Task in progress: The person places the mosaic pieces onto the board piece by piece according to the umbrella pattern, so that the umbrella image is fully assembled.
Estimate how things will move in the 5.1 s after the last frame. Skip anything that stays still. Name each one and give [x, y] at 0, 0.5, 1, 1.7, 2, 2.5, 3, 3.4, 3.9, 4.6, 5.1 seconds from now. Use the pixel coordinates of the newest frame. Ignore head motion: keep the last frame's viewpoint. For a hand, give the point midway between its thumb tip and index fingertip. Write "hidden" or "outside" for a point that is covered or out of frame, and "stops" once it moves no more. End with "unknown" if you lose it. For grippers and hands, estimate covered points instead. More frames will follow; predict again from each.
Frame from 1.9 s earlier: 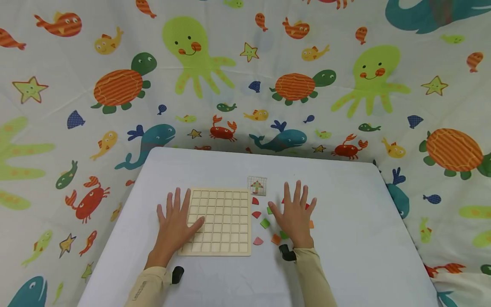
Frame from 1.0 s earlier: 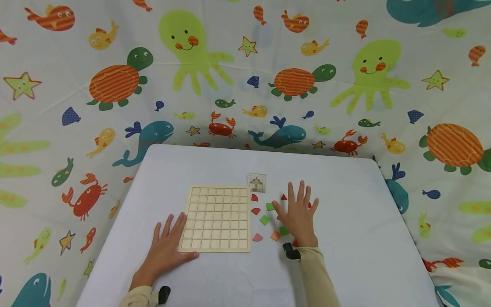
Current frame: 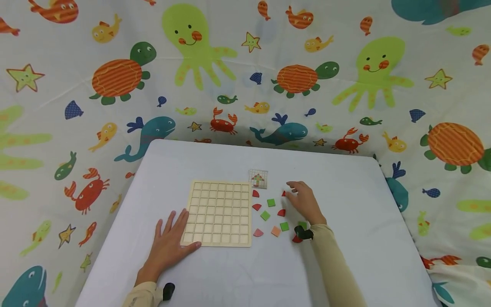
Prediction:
red triangle mosaic piece: [284, 194] [285, 191] [281, 189] [276, 187] [261, 180] [238, 182] [222, 190] [220, 195] stops
right hand: [283, 190] [279, 195] [278, 195] [273, 186] [259, 181] [234, 183] [217, 192] [215, 195] [214, 195] [216, 191] [235, 188]

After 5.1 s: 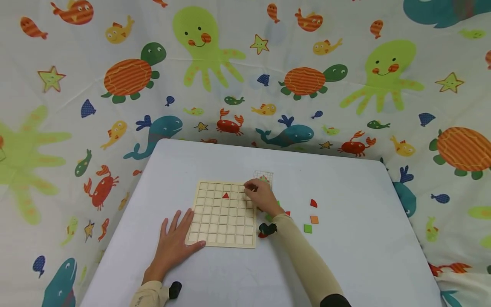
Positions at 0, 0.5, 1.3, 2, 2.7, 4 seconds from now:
red quarter-circle mosaic piece: [313, 203] [313, 203] [313, 203] [313, 202] [320, 200] [233, 189]
right hand: [240, 189] [274, 193] [316, 201] [309, 206] [319, 200] [230, 190]

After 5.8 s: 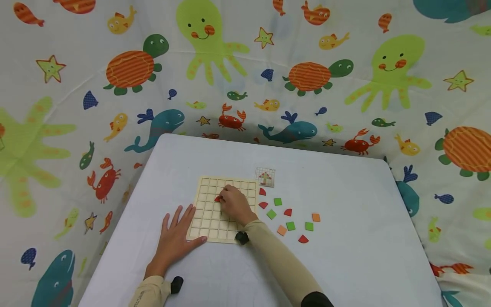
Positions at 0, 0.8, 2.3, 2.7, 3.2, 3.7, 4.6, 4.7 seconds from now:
green square mosaic piece: [278, 201] [278, 201] [278, 201] [278, 201] [281, 197] [270, 190] [228, 198] [228, 199]
right hand: [215, 199] [245, 190] [279, 201] [274, 202] [279, 199] [268, 190] [227, 197] [226, 198]

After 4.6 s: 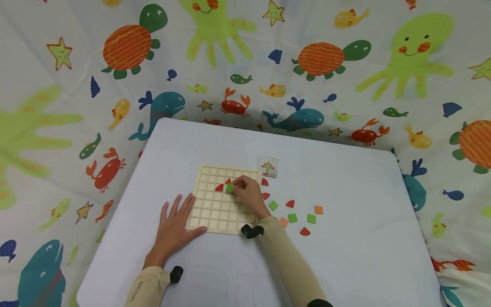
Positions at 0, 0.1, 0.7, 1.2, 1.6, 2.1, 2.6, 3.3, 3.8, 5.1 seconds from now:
red quarter-circle mosaic piece: [290, 204] [290, 204] [290, 204] [290, 204] [290, 204] [290, 204] [290, 204] [290, 201] [292, 196] [239, 185]
right hand: [228, 187] [227, 187] [225, 185] [224, 185] [228, 183] [262, 186] [287, 200] [287, 202] [289, 197] [236, 185]

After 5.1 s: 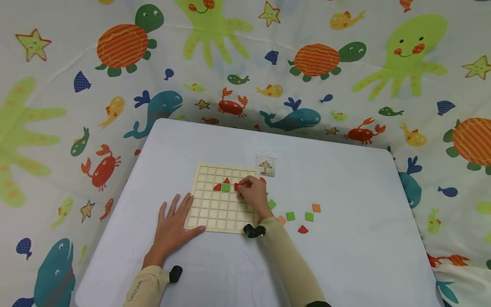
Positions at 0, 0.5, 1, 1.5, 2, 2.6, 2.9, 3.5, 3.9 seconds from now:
red quarter-circle mosaic piece: [263, 180] [263, 180] [263, 180] [263, 180] [263, 180] [263, 180] [262, 181] [267, 181] [243, 180]
right hand: [234, 187] [230, 188] [230, 189] [231, 189] [249, 183] [259, 180] [258, 181] [262, 183] [238, 181]

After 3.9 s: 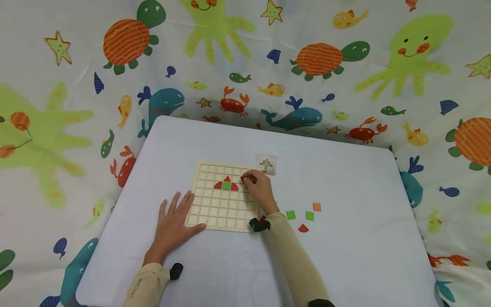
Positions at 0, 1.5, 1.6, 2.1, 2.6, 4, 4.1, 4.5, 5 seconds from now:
red quarter-circle mosaic piece: [244, 178] [208, 193] stops
green square mosaic piece: [272, 202] [272, 202] [272, 202] [272, 202] hidden [273, 198] [273, 198] [275, 183] [233, 177]
right hand: [239, 178] [203, 193] [203, 192] [220, 185] [249, 184] [270, 199] [271, 198] [269, 186] [230, 177]

